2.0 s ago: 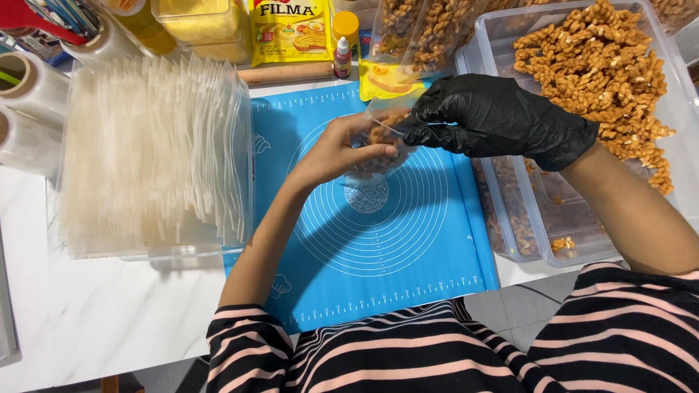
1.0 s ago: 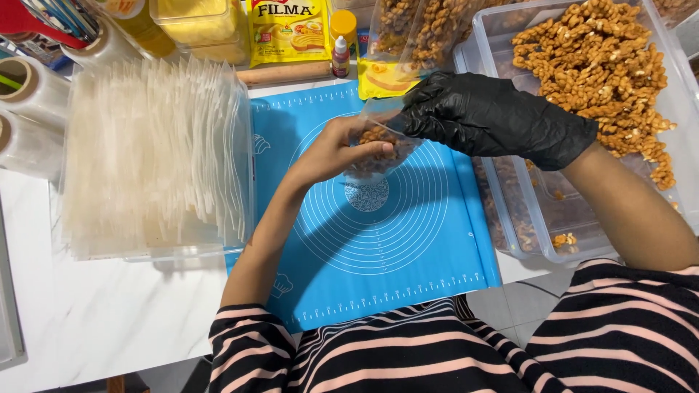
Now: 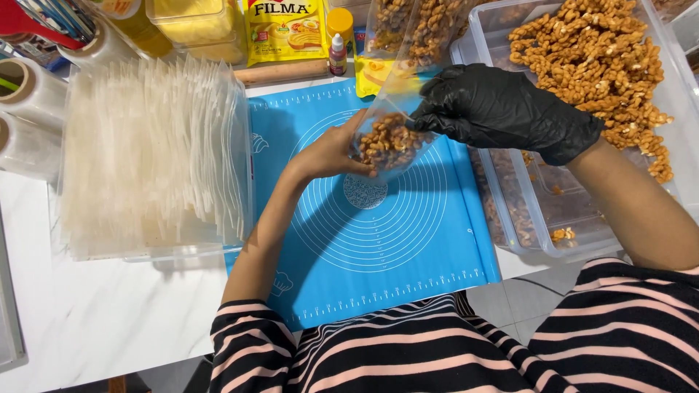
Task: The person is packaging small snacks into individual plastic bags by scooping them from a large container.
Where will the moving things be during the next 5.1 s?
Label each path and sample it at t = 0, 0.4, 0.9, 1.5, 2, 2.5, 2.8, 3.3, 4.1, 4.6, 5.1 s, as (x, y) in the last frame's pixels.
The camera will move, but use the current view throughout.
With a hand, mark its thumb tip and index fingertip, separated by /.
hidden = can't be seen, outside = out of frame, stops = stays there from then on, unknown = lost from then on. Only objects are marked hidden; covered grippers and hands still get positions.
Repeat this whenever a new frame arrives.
clear zip bag of twisted snacks: (392, 131) (413, 110) (425, 109) (433, 93) (423, 84) (423, 84) (414, 85) (414, 82) (417, 96) (398, 122) (412, 119)
left hand: (375, 175)/(380, 107) (378, 160)/(380, 102) (382, 155)/(380, 133) (379, 132)/(382, 127) (387, 134)/(384, 119) (386, 123)/(384, 97) (386, 124)/(365, 91) (387, 130)/(360, 88) (381, 126)/(331, 77) (380, 155)/(376, 99) (392, 166)/(383, 120)
right hand: (425, 130)/(409, 117) (481, 91)/(459, 82) (494, 89)/(470, 77) (496, 62)/(468, 65) (503, 60)/(474, 57) (504, 66)/(474, 66) (490, 68)/(463, 71) (494, 60)/(465, 64) (459, 94)/(454, 79) (422, 118)/(419, 104) (436, 118)/(424, 94)

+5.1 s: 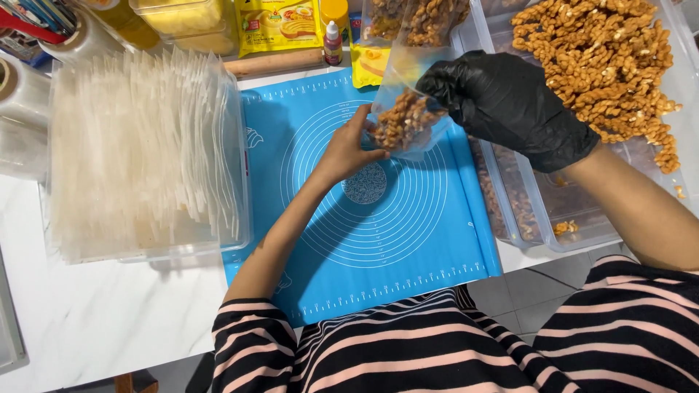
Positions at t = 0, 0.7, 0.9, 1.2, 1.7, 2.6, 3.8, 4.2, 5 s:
clear zip bag of twisted snacks: (411, 109) (422, 103) (419, 93) (418, 89) (425, 65) (417, 113) (398, 128) (394, 117) (400, 126)
left hand: (390, 158)/(380, 111) (403, 158)/(391, 103) (381, 144)/(377, 84) (367, 133)/(363, 68) (385, 118)/(377, 126) (354, 95)/(334, 60) (372, 101)/(373, 111) (426, 153)/(382, 73) (414, 147)/(389, 79)
right hand: (435, 108)/(423, 83) (462, 74)/(451, 46) (464, 70)/(456, 46) (473, 76)/(468, 45) (502, 26)/(491, 45) (458, 86)/(450, 79) (434, 106)/(426, 94) (425, 104)/(417, 104) (637, 140)/(633, 125)

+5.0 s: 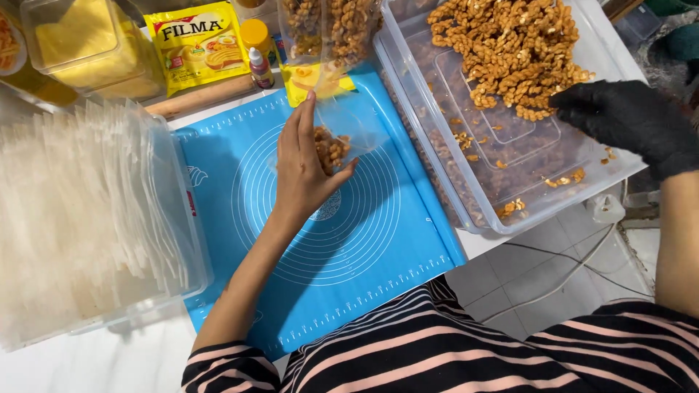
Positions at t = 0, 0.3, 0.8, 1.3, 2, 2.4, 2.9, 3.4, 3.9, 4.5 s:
twisted snack piece: hidden hidden (541, 113) (357, 124) hidden hidden hidden hidden hidden hidden
left hand: (356, 158)/(312, 100) (364, 164)/(315, 101) (365, 167)/(320, 103) (365, 169)/(324, 105) (366, 169)/(327, 106) stops
right hand: (562, 114)/(558, 100) (543, 125)/(547, 106) (525, 125)/(537, 114) (372, 134)/(371, 115) (366, 151)/(365, 146) (475, 65)/(437, 69) (489, 114)/(489, 100) (495, 103)/(490, 88) (500, 103)/(492, 85) (509, 75)/(504, 67)

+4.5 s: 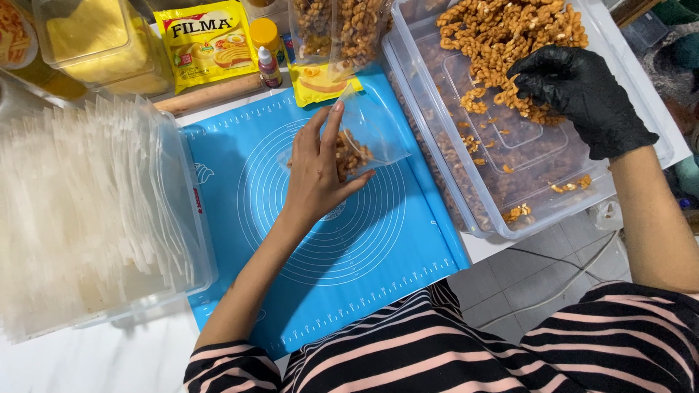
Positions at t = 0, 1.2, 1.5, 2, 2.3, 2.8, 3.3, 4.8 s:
clear zip bag of twisted snacks: (356, 145) (358, 150) (362, 150) (362, 149) (362, 150) (363, 150) (357, 156) (338, 169)
twisted snack piece: hidden hidden hidden hidden (526, 104) (518, 113) (370, 139) (329, 167)
right hand: (519, 80)/(514, 71) (399, 148)/(369, 121) (540, 90)/(493, 76) (535, 117)/(524, 99) (526, 113)/(530, 91) (525, 113)/(528, 106) (377, 137)/(380, 121) (382, 171)/(357, 147)

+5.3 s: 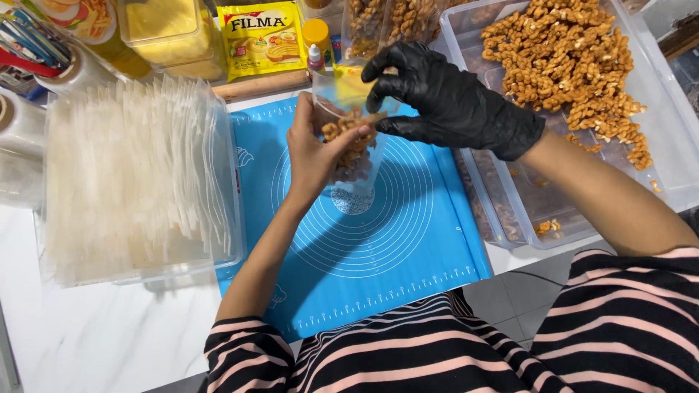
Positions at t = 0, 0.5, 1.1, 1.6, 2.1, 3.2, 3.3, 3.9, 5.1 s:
clear zip bag of twisted snacks: (349, 140) (309, 121) (319, 127) (334, 125) (339, 127) (332, 127) stops
left hand: (365, 126)/(328, 118) (300, 91)/(270, 93) (312, 96)/(290, 108) (322, 101)/(316, 101) (327, 104)/(322, 106) (326, 102)/(313, 103) (332, 106)/(314, 106) stops
right hand: (373, 123)/(373, 103) (334, 93)/(345, 77) (332, 92)/(339, 91) (359, 90)/(352, 85) (355, 107)/(343, 96) (362, 91)/(354, 95) (362, 91)/(356, 97) (355, 98)/(345, 87) (343, 101)/(346, 102)

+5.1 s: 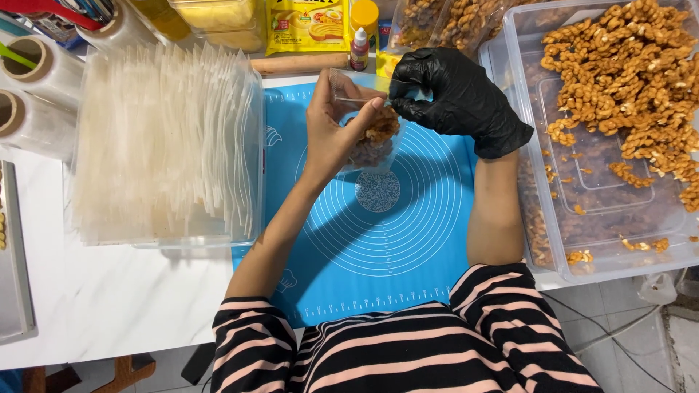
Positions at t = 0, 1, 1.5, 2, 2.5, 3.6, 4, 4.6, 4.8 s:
clear zip bag of twisted snacks: (372, 124) (370, 124) (374, 124) (376, 123) (382, 129) (383, 123) (371, 117) (372, 106) (374, 106)
left hand: (379, 99)/(355, 102) (361, 97)/(358, 94) (369, 98)/(367, 92) (364, 100)/(371, 90) (372, 100)/(372, 85) (368, 96)/(377, 77) (358, 92)/(359, 79) (348, 84)/(347, 71) (350, 85)/(351, 72)
right hand: (389, 96)/(392, 97) (390, 104)/(388, 99) (386, 102)/(384, 96) (384, 102)/(378, 88) (382, 102)/(388, 99) (393, 96)/(392, 95) (392, 95)/(383, 89) (414, 85)/(403, 82) (419, 88)/(408, 86)

